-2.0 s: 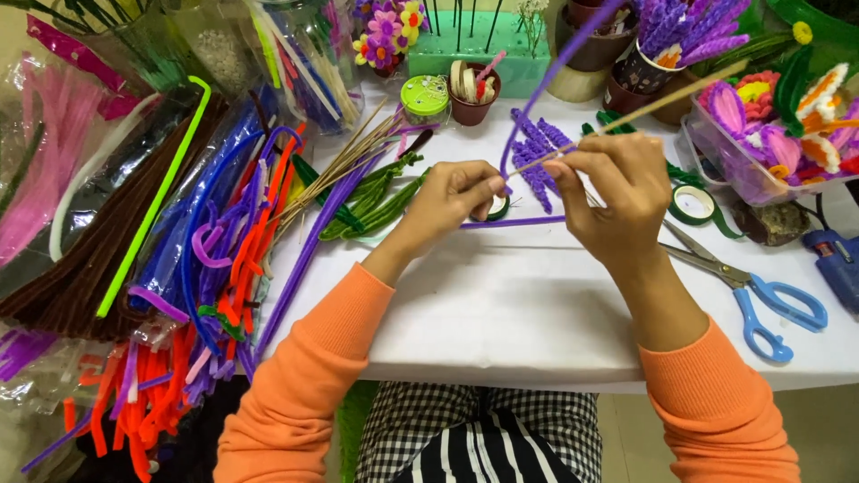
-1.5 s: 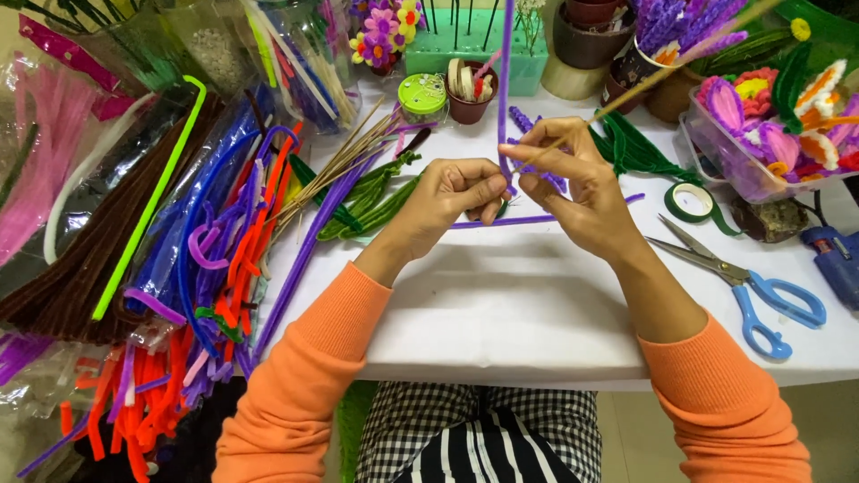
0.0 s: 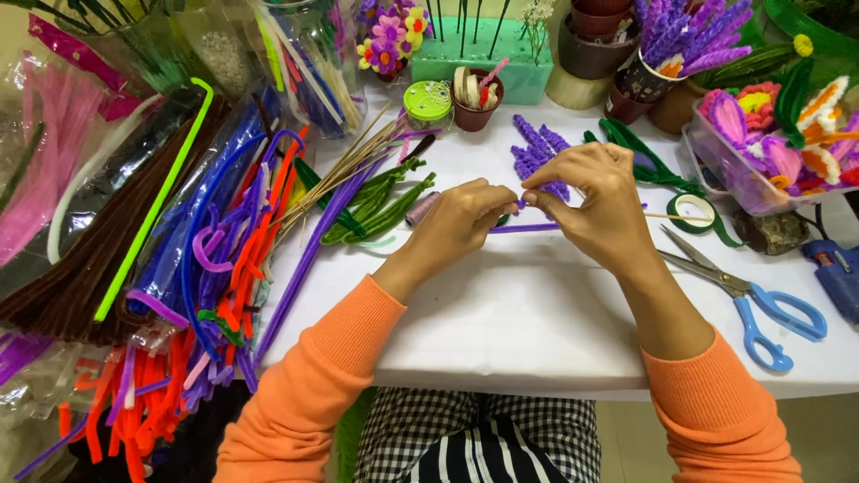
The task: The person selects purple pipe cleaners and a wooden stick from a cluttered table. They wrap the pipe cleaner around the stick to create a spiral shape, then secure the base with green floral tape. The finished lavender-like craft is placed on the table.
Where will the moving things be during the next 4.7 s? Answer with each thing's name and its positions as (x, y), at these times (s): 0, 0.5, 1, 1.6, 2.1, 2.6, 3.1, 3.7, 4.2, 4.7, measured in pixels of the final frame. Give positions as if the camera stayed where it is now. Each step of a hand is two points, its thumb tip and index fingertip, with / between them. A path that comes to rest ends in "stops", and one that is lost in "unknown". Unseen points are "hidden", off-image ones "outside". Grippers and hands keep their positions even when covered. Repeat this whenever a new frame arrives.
thin wooden stick: (631, 215) (600, 74) (659, 97) (607, 174) (613, 188) (610, 201) (621, 194) (627, 188) (630, 175) (605, 144)
purple pipe cleaner with a coiled end: (550, 199) (507, 62) (562, 195) (594, 187) (574, 189) (571, 201) (583, 198) (550, 193) (568, 203) (548, 225)
left hand: (506, 205)/(517, 210) (496, 165)/(503, 181) (513, 178)/(523, 186) (499, 190)/(506, 192) (493, 196)/(497, 207) (491, 203)/(506, 204) (510, 204)/(509, 221) (508, 190)/(514, 200) (508, 188)/(513, 198) (488, 176)/(499, 176)
right hand: (522, 195)/(526, 185) (540, 166)/(540, 166) (518, 179)/(517, 172) (525, 180)/(523, 186) (521, 189)/(520, 189) (515, 196)/(517, 196) (523, 194)/(521, 202) (521, 181)/(524, 186) (526, 179)/(522, 182) (531, 185)/(524, 173)

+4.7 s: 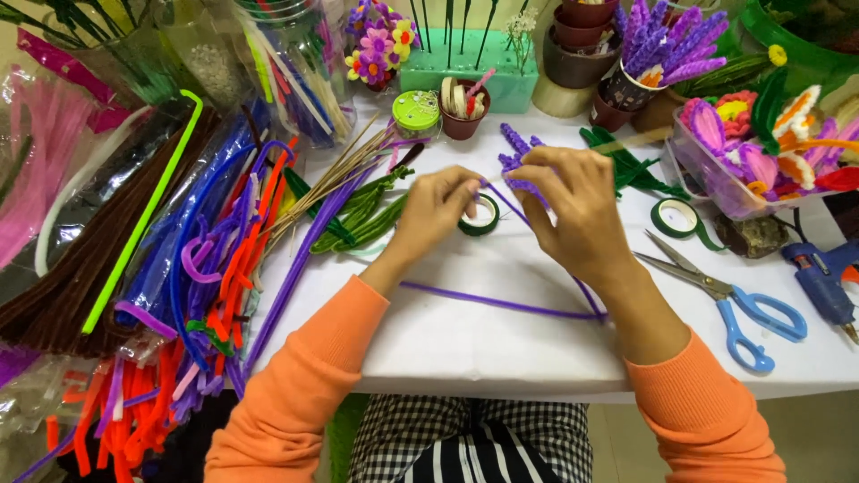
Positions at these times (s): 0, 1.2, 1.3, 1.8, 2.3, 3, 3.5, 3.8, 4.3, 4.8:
thin wooden stick: (591, 152) (553, 75) (567, 82) (596, 146) (602, 217) (615, 185) (603, 107) (652, 170) (619, 137) (597, 162)
purple pipe cleaner with a coiled end: (537, 231) (572, 220) (584, 223) (563, 265) (590, 149) (512, 159) (500, 119) (525, 154) (576, 199) (576, 200)
left hand: (477, 184)/(488, 184) (468, 170)/(477, 174) (473, 175)/(483, 180) (496, 209)/(498, 211) (489, 220)/(502, 207) (493, 199)/(495, 203) (506, 199)/(510, 215) (516, 217)/(526, 222) (496, 194)/(503, 198) (496, 202)/(497, 210)
right hand: (518, 193)/(511, 181) (498, 181)/(509, 168) (500, 181)/(504, 168) (519, 197)/(506, 191) (512, 205)/(514, 202) (515, 199)/(508, 182) (522, 192)/(514, 153) (525, 198)/(513, 194) (525, 186)/(519, 188) (519, 192)/(517, 194)

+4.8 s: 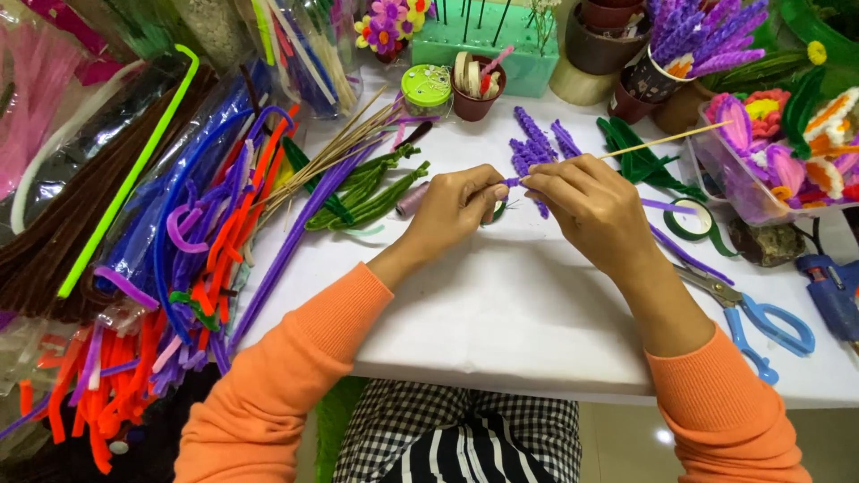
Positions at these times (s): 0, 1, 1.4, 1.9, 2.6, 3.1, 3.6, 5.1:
thin wooden stick: (617, 153) (628, 198) (616, 226) (608, 114) (658, 115) (609, 172) (603, 212) (605, 209)
purple pipe cleaner with a coiled end: (591, 193) (551, 202) (537, 212) (522, 111) (568, 174) (570, 182) (563, 211) (592, 197)
left hand: (504, 189)/(505, 198) (511, 206)/(506, 214) (499, 218)/(523, 200) (508, 182)/(496, 210) (513, 185)/(510, 208) (500, 199)/(497, 201) (492, 210)/(513, 196) (507, 200)/(502, 209)
right hand: (530, 180)/(528, 182) (526, 191)/(530, 194) (517, 206)/(522, 207) (570, 163)/(585, 162) (521, 186)/(526, 184) (529, 181)/(527, 186) (516, 206)/(518, 208) (518, 200)/(520, 206)

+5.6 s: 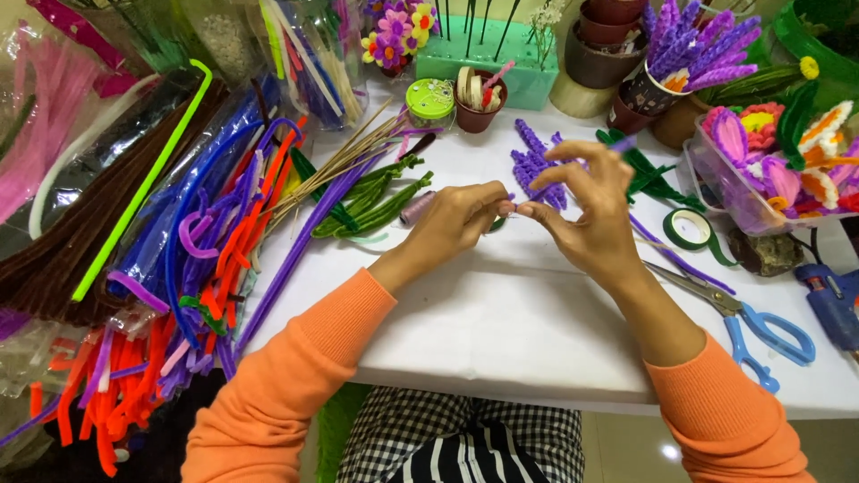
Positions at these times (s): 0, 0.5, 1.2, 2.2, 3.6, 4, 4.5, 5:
thin wooden stick: (604, 208) (611, 210) (614, 157) (647, 115) (604, 225) (628, 205) (641, 182) (629, 117)
purple pipe cleaner with a coiled end: (570, 174) (537, 191) (527, 147) (541, 186) (591, 219) (546, 207) (538, 189) (536, 172)
left hand: (503, 205)/(506, 214) (504, 189)/(504, 203) (495, 172)/(500, 193) (510, 187)/(523, 196) (499, 224)/(514, 223) (516, 216)/(510, 233) (515, 200)/(513, 218) (507, 183)/(515, 204)
right hand: (519, 205)/(531, 190) (532, 194)/(523, 189) (565, 184)/(544, 179) (525, 190)/(528, 184) (517, 216)/(522, 217) (522, 202)/(531, 197) (549, 199)/(533, 194) (547, 177)/(548, 157)

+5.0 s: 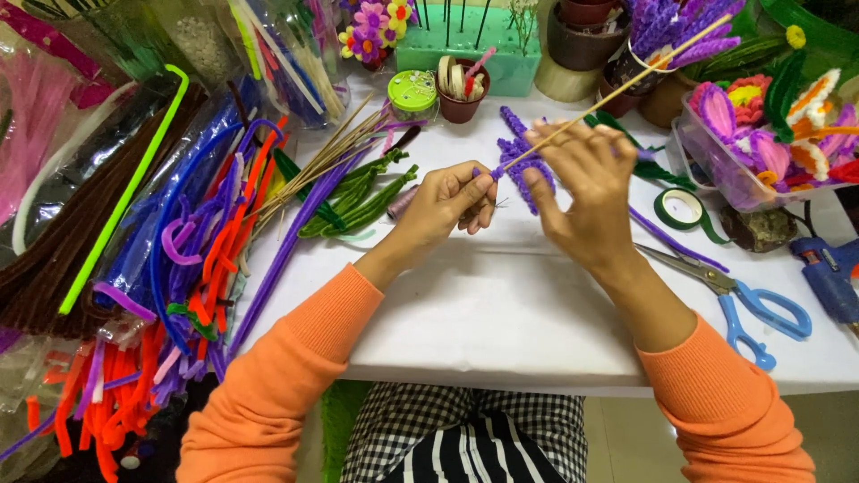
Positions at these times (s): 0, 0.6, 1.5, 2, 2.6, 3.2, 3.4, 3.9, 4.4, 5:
thin wooden stick: (607, 99) (594, 164) (591, 210) (605, 181) (604, 104) (604, 131) (592, 138) (599, 183) (592, 163) (624, 97)
purple pipe cleaner with a coiled end: (517, 161) (581, 187) (555, 204) (557, 162) (542, 118) (556, 180) (563, 178) (560, 187) (546, 160) (508, 108)
left hand: (489, 174)/(498, 195) (493, 192)/(490, 208) (496, 208)/(494, 221) (501, 201)/(511, 211) (484, 172)/(504, 174) (489, 176)/(505, 179) (490, 180)/(505, 181) (491, 201)/(506, 197) (498, 205)/(505, 210) (495, 180)/(511, 185)
right hand: (527, 166)/(527, 145) (520, 178)/(518, 185) (503, 203)/(506, 203) (511, 185)/(520, 186) (545, 162)/(548, 173) (511, 182)/(512, 181) (515, 178)/(516, 181) (511, 186)/(519, 187) (513, 185)/(516, 173) (513, 182)/(513, 136)

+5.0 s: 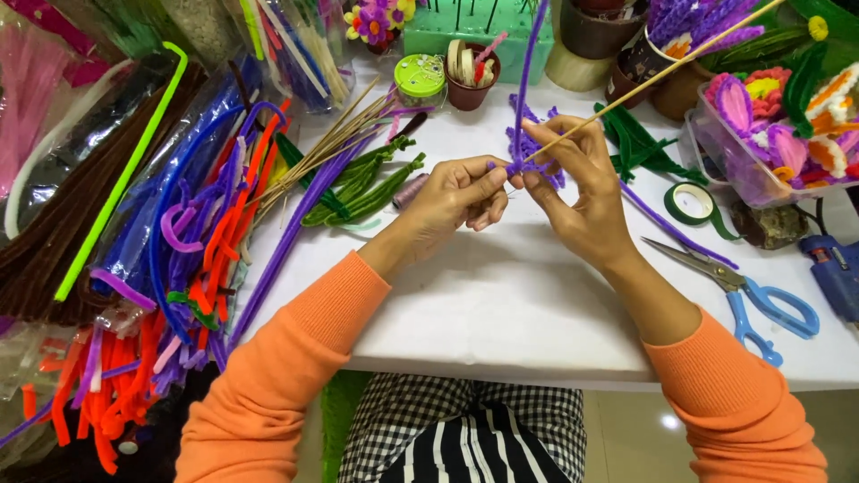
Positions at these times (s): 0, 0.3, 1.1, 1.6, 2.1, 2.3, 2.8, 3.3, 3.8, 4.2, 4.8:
thin wooden stick: (644, 85) (648, 88) (612, 132) (607, 180) (593, 204) (601, 180) (675, 42) (627, 47) (586, 51) (634, 78) (618, 93)
purple pipe cleaner with a coiled end: (522, 94) (529, 87) (578, 176) (573, 173) (547, 192) (538, 159) (597, 49) (521, 1) (515, 85) (535, 109) (526, 149)
left hand: (505, 170)/(521, 176) (507, 174)/(523, 184) (498, 172)/(506, 183) (497, 182)/(498, 195) (492, 198)/(507, 197) (495, 191)/(505, 190) (546, 103)/(549, 122) (513, 35)/(529, 51) (491, 148)/(502, 160) (505, 178)/(516, 191) (516, 199)/(514, 221)
right hand: (524, 172)/(527, 123) (520, 178)/(520, 139) (527, 171)/(531, 174) (525, 175)/(530, 177) (526, 189)/(524, 186) (525, 180)/(527, 161) (330, 385)/(322, 358) (339, 430)/(332, 433) (522, 189)/(521, 188) (520, 188)/(533, 143) (522, 186)/(525, 158)

